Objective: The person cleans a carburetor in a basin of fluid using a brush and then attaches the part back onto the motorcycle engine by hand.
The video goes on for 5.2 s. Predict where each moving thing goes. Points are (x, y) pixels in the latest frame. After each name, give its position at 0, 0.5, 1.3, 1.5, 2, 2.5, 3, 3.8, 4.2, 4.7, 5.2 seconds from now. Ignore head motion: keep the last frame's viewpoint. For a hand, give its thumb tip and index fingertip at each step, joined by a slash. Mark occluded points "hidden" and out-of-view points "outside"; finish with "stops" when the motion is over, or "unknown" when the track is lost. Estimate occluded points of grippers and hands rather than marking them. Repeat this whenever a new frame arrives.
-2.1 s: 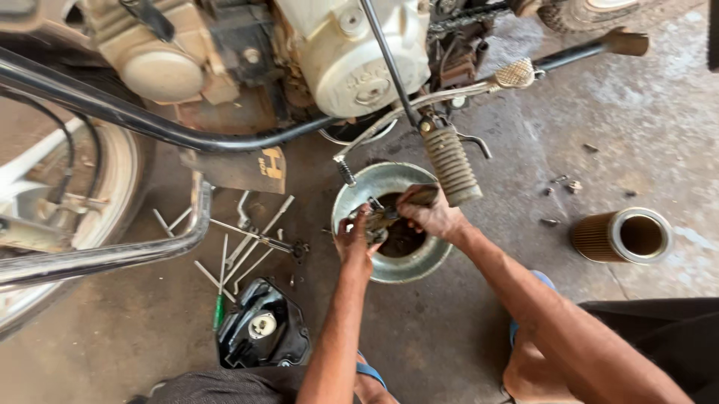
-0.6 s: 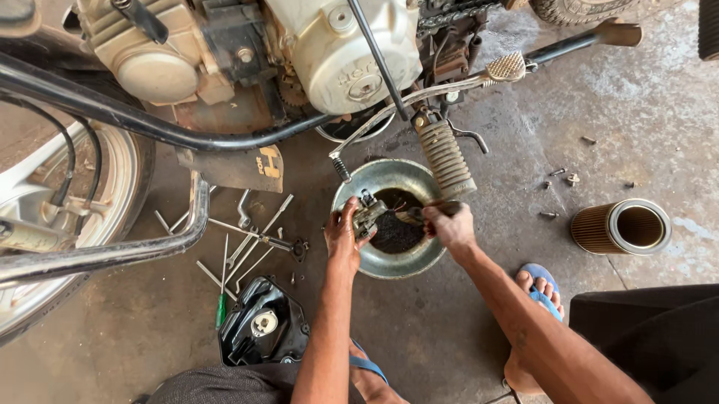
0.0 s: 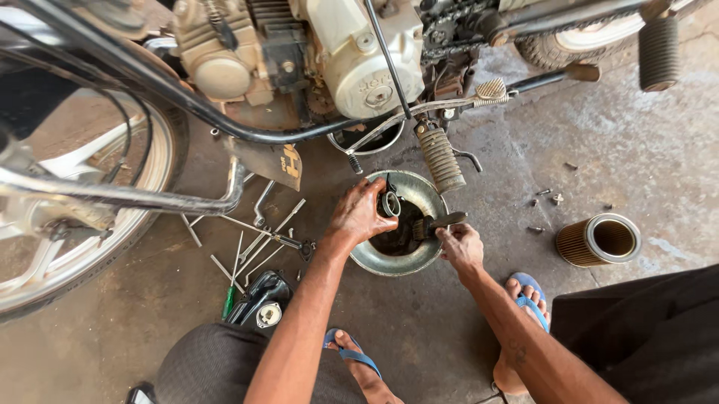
metal carburetor: (385, 204) (369, 172) (349, 169) (356, 167) (359, 167) (374, 150) (356, 148) (362, 145) (379, 144) (376, 147) (371, 146)
cleaning brush: (434, 226) hidden hidden hidden hidden (411, 267) stops
left hand: (396, 222)/(381, 182) (344, 170)/(343, 149) (357, 162)/(345, 142) (359, 160)/(347, 145) (368, 158)/(354, 146) (379, 146)/(366, 130) (368, 150)/(352, 118) (363, 140)/(342, 109) (332, 125)/(356, 110) (367, 148)/(357, 113) (320, 145)/(355, 113)
right hand: (438, 233)/(444, 233) (413, 238)/(415, 227) (371, 292)/(376, 259) (364, 280)/(371, 254) (377, 253)/(381, 256) (406, 187)/(404, 175) (391, 224)/(384, 210) (401, 192)/(401, 179) (419, 207)/(403, 196) (400, 218)/(398, 213) (415, 176)/(421, 165)

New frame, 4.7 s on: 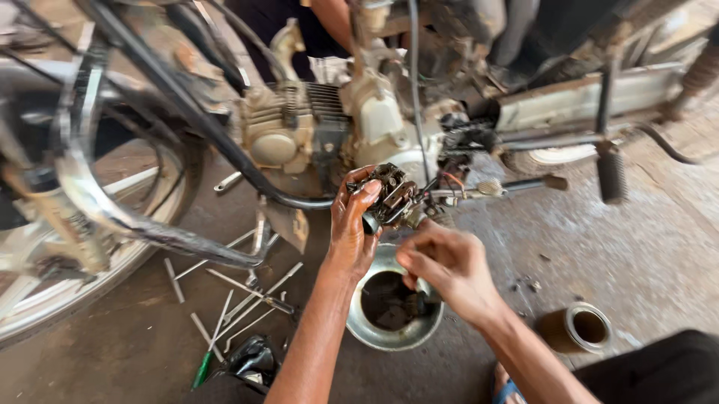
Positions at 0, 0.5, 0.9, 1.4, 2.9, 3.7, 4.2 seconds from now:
metal carburetor: (388, 199) (392, 196) (382, 232) (375, 218) (348, 217) (363, 220) (367, 202)
left hand: (382, 199)/(373, 171) (354, 191)/(379, 170) (380, 198)/(380, 191) (383, 194)/(374, 189) (319, 197)/(336, 193) (337, 201)/(356, 198) (340, 178)/(355, 177)
right hand: (407, 258)/(404, 254) (421, 224)/(425, 215) (418, 256)/(410, 248) (435, 223)/(423, 230) (395, 300)/(400, 299) (374, 285)/(371, 263) (370, 291)/(393, 281)

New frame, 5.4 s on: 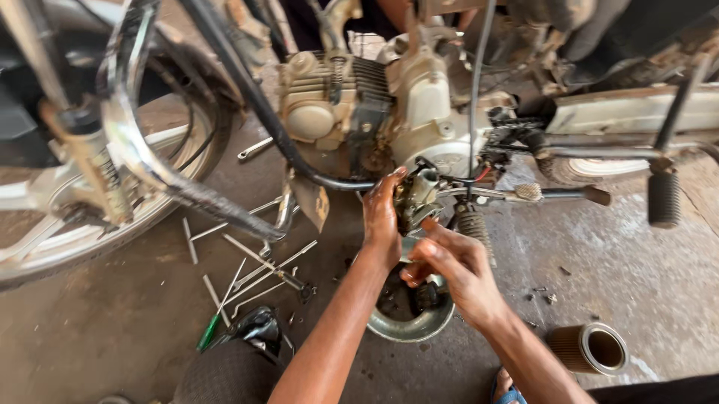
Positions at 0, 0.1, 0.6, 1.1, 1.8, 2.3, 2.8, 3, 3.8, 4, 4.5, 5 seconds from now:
metal carburetor: (418, 199) (412, 197) (416, 200) (418, 191) (429, 200) (425, 196) (431, 191) (445, 197) (436, 204) (438, 220) (430, 225) (422, 214)
left hand: (396, 173)/(401, 170) (391, 171)/(396, 168) (400, 172)/(411, 169) (409, 181)/(404, 168) (411, 171)/(428, 175) (426, 188)/(420, 157) (444, 202)/(429, 157) (441, 226)/(440, 176) (452, 250)/(439, 174) (450, 259)/(436, 176) (421, 233)/(440, 195) (422, 238)/(422, 185)
right hand: (429, 245)/(417, 254) (431, 239)/(421, 239) (419, 238)/(428, 218) (449, 224)/(436, 228) (449, 230)/(451, 212) (486, 208)/(465, 215) (469, 203)/(475, 206) (459, 227)/(478, 219) (481, 214)/(481, 216) (453, 229)/(468, 217) (467, 222)/(458, 220) (485, 222)/(478, 224)

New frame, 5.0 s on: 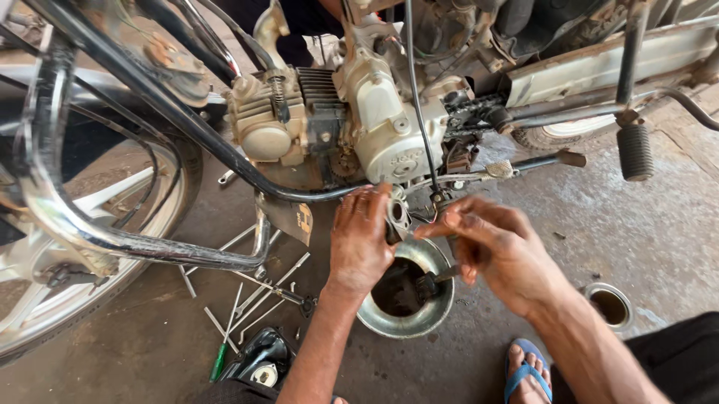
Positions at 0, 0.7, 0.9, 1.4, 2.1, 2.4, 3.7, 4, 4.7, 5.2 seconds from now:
metal carburetor: (395, 215) (408, 227) (415, 231) (360, 205) (355, 204) (364, 212) (369, 208) (371, 211) (381, 208) (381, 196)
left hand: (400, 239)/(390, 187) (432, 258)/(397, 194) (434, 262)/(401, 194) (326, 187)/(359, 179) (318, 190)/(352, 184) (325, 194)/(361, 190) (337, 191)/(370, 187) (339, 193)/(362, 187) (352, 184)/(376, 183) (355, 171)/(371, 167)
right hand: (453, 218)/(448, 220) (406, 219)/(396, 192) (423, 216)/(405, 188) (474, 199)/(457, 175) (396, 296)/(390, 278) (381, 285)/(378, 269) (393, 296)/(382, 268) (407, 288)/(392, 266) (407, 281)/(394, 261) (403, 273)/(395, 253)

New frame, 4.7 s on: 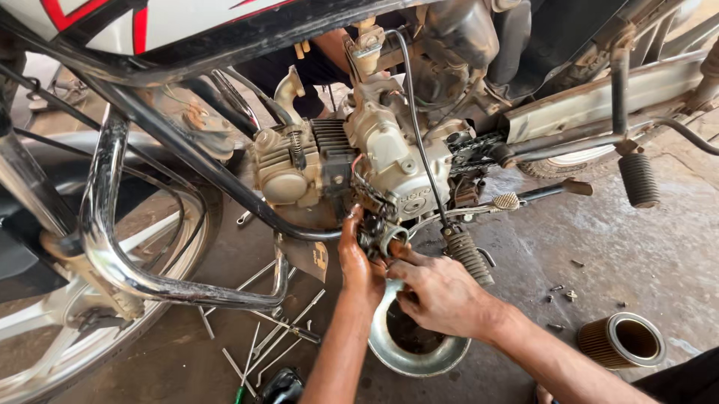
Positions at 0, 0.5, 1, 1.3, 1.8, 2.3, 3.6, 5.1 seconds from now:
left hand: (354, 212)/(376, 209) (356, 200)/(371, 195) (345, 200)/(365, 197) (351, 203)/(378, 204) (354, 208)/(377, 205) (347, 205)/(371, 203) (353, 207)/(375, 210) (355, 220)/(376, 219)
right hand: (410, 303)/(397, 284) (406, 295)/(397, 276) (403, 306)/(391, 284) (406, 301)/(394, 280) (398, 308)/(385, 280) (397, 303)/(388, 279) (381, 304)/(380, 283) (400, 300)/(394, 288)

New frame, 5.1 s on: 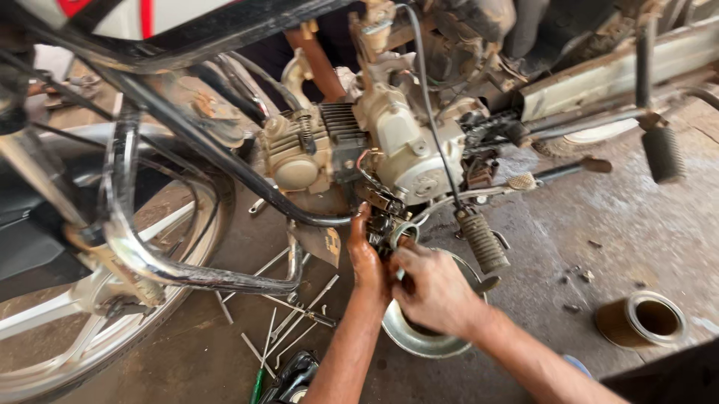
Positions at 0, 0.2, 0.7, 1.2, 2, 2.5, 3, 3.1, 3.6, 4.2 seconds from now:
left hand: (356, 210)/(378, 208) (355, 210)/(374, 208) (350, 211)/(366, 203) (356, 209)/(370, 205) (354, 215)/(373, 213) (357, 219)/(379, 215) stops
right hand: (404, 287)/(397, 275) (411, 289)/(403, 278) (401, 244)/(407, 216) (389, 215)/(394, 208) (404, 225)/(406, 223) (406, 228)/(403, 223) (429, 217)/(427, 201) (422, 240)/(419, 210) (429, 258)/(408, 205) (428, 253)/(404, 204)

